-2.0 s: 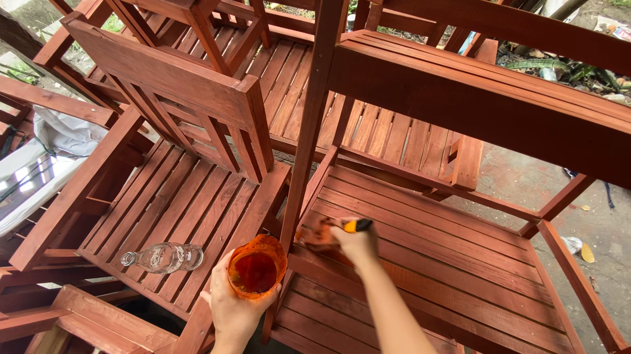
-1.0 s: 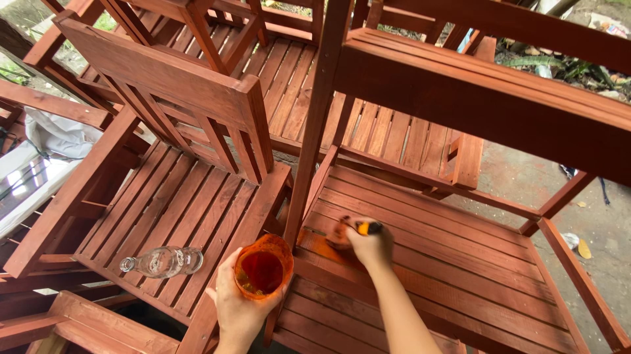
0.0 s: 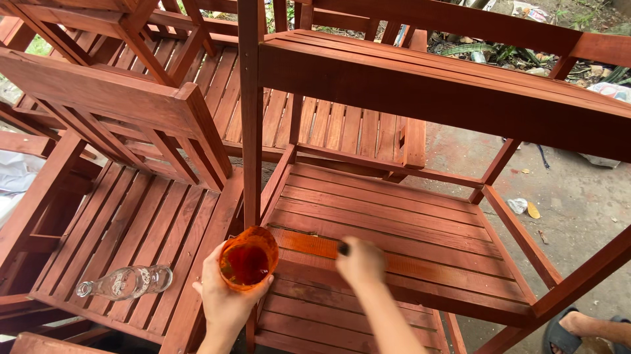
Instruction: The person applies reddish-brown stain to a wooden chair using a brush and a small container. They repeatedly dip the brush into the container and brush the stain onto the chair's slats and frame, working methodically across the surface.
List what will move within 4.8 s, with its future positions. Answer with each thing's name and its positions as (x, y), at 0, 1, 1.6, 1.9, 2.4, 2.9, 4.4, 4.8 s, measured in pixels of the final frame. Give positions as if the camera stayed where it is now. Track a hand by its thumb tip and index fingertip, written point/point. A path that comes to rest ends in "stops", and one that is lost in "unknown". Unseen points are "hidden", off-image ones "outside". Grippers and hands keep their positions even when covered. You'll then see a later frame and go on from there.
orange-stained plastic cup: (247, 260) (232, 267) (239, 266) (274, 251) (336, 257) (351, 251) (399, 279) (385, 269)
paintbrush with yellow and black handle: (343, 248) (325, 230) (316, 233) (419, 258) (481, 285) (477, 286) (473, 309) (448, 306)
left hand: (269, 280)/(229, 245) (256, 282)/(213, 253) (261, 284)/(216, 252) (295, 273)/(258, 233) (350, 278)/(319, 233) (364, 273)/(336, 228) (402, 306)/(386, 248) (394, 296)/(373, 238)
right hand: (346, 253)/(345, 244) (328, 238)/(324, 234) (309, 233)/(311, 227) (411, 260)/(424, 262) (485, 287)/(493, 291) (483, 302)/(478, 281) (471, 324)/(471, 305) (444, 314)/(445, 294)

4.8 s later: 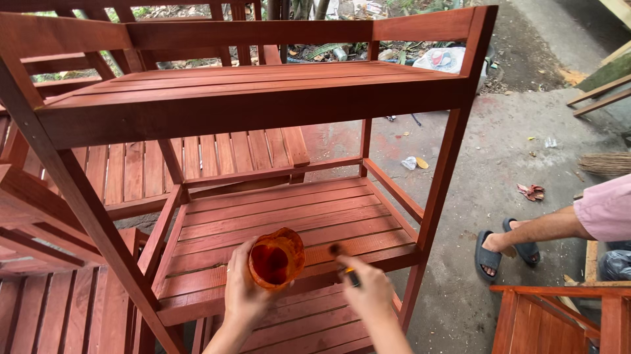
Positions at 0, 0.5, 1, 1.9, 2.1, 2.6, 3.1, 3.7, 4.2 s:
orange-stained plastic cup: (275, 260) (271, 262) (265, 255) (237, 247) (233, 248) (233, 251) (236, 248) (241, 249) (247, 250)
paintbrush with yellow and black handle: (347, 267) (335, 264) (326, 259) (333, 216) (322, 222) (356, 229) (361, 219) (349, 226) (315, 233)
left hand: (290, 280)/(255, 238) (283, 282)/(250, 239) (281, 271)/(242, 230) (252, 265)/(208, 232) (251, 268)/(206, 236) (248, 270)/(209, 239) (253, 263)/(213, 235) (257, 267)/(218, 237) (263, 267)/(223, 237)
right hand: (346, 276)/(342, 258) (335, 272)/(336, 257) (319, 267)/(310, 247) (327, 213)/(330, 207) (315, 219)/(322, 218) (355, 233)/(353, 224) (354, 217)/(354, 212) (342, 230)/(345, 226) (309, 237)/(309, 229)

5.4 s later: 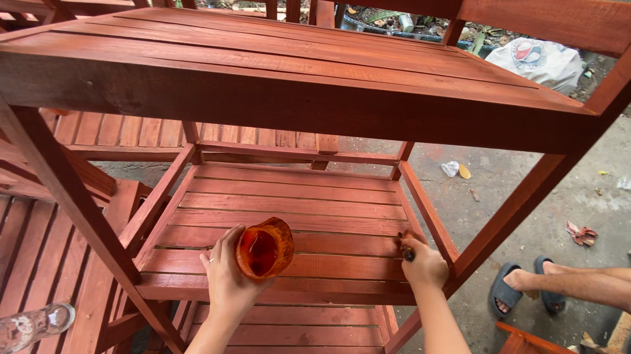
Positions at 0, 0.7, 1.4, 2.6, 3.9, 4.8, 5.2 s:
orange-stained plastic cup: (263, 249) (186, 278) (179, 281) (195, 272) (164, 275) (169, 269) (180, 267)
paintbrush with yellow and black handle: (405, 248) (247, 235) (337, 228) (269, 240) (265, 215) (311, 210) (235, 202)
left hand: (273, 271)/(241, 228) (206, 296)/(150, 264) (200, 293)/(145, 267) (212, 285)/(157, 256) (185, 291)/(125, 266) (188, 284)/(132, 258) (198, 282)/(144, 254)
right hand: (405, 254)/(404, 241) (242, 237)/(242, 231) (329, 226)/(336, 225) (257, 253)/(252, 233) (257, 212)/(260, 206) (301, 208)/(312, 206) (224, 203)/(229, 197)

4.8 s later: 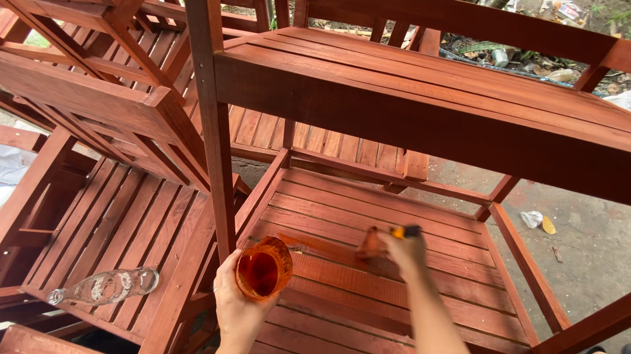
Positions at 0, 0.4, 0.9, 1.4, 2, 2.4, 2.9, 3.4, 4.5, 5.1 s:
orange-stained plastic cup: (263, 269) (274, 271) (277, 271) (232, 289) (237, 291) (238, 285) (242, 282) (243, 283) (253, 282) (192, 306)
paintbrush with yellow and black handle: (388, 238) (318, 216) (457, 263) (288, 218) (287, 221) (325, 231) (323, 225) (315, 226) (453, 276) (260, 227)
left hand: (276, 287)/(236, 252) (285, 288)/(248, 251) (291, 288)/(252, 252) (252, 300)/(203, 273) (252, 304)/(205, 274) (254, 300)/(208, 269) (257, 294)/(213, 264) (259, 296)/(214, 265) (272, 297)/(229, 260) (223, 322)/(190, 282)
right hand: (379, 234)/(390, 234) (308, 214)/(313, 209) (445, 263)/(449, 260) (280, 216)/(284, 213) (279, 217)/(283, 214) (318, 228)/(321, 221) (317, 223)/(320, 215) (309, 231)/(309, 219) (454, 284)/(453, 269) (252, 227)/(253, 218)

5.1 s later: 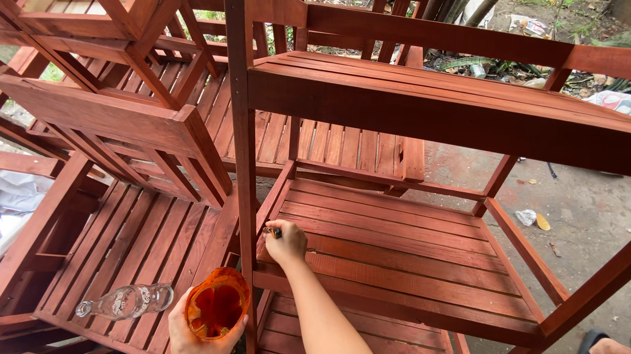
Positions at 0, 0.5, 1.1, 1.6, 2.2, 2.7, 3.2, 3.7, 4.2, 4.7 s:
orange-stained plastic cup: (217, 305) (275, 284) (342, 280) (344, 280) (359, 272) (362, 273) (359, 274) (349, 273) (310, 269) (253, 282)
paintbrush with yellow and black handle: (273, 231) (338, 251) (476, 256) (437, 247) (434, 247) (428, 256) (418, 245) (461, 249) (438, 250) (304, 214)
left hand: (247, 319)/(214, 282) (295, 299)/(251, 262) (355, 301)/(322, 254) (355, 302)/(324, 258) (372, 291)/(340, 251) (376, 292)/(344, 251) (373, 292)/(341, 252) (362, 292)/(330, 251) (324, 289)/(291, 246) (269, 299)/(228, 261)
right hand: (265, 232)/(266, 224) (334, 245)/(335, 246) (469, 262)/(468, 248) (437, 257)/(430, 245) (433, 256)/(424, 244) (434, 263)/(424, 253) (422, 252)/(413, 243) (458, 257)/(453, 246) (439, 260)/(447, 262) (297, 210)/(304, 217)

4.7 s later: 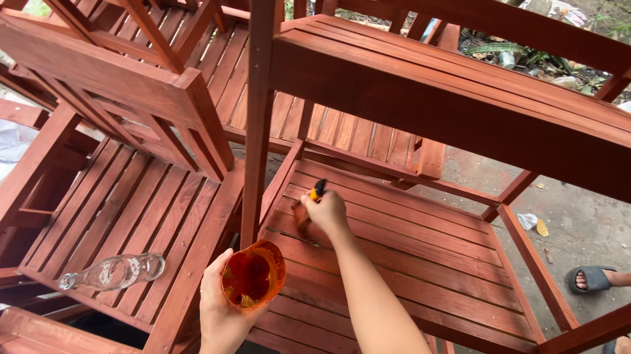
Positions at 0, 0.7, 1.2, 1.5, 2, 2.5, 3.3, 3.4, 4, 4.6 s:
orange-stained plastic cup: (252, 276) (321, 270) (363, 279) (331, 273) (223, 270) (316, 255) (373, 275) (373, 276) (357, 231) (347, 232)
paintbrush with yellow and black handle: (311, 202) (475, 288) (521, 304) (417, 306) (310, 247) (492, 290) (412, 306) (408, 304) (459, 263) (442, 255)
left hand: (268, 295)/(228, 252) (331, 293)/(303, 241) (367, 306)/(346, 247) (342, 297)/(314, 243) (254, 286)/(203, 253) (332, 277)/(292, 226) (377, 289)/(360, 239) (373, 286)/(363, 240) (360, 255)/(342, 205) (351, 251)/(333, 210)
right hand: (303, 197)/(310, 205) (471, 280)/(483, 288) (518, 304)/(519, 297) (419, 322)/(423, 298) (307, 244)/(306, 238) (494, 287)/(492, 288) (400, 316)/(398, 297) (395, 312)/(394, 292) (478, 260)/(457, 249) (439, 247)/(449, 252)

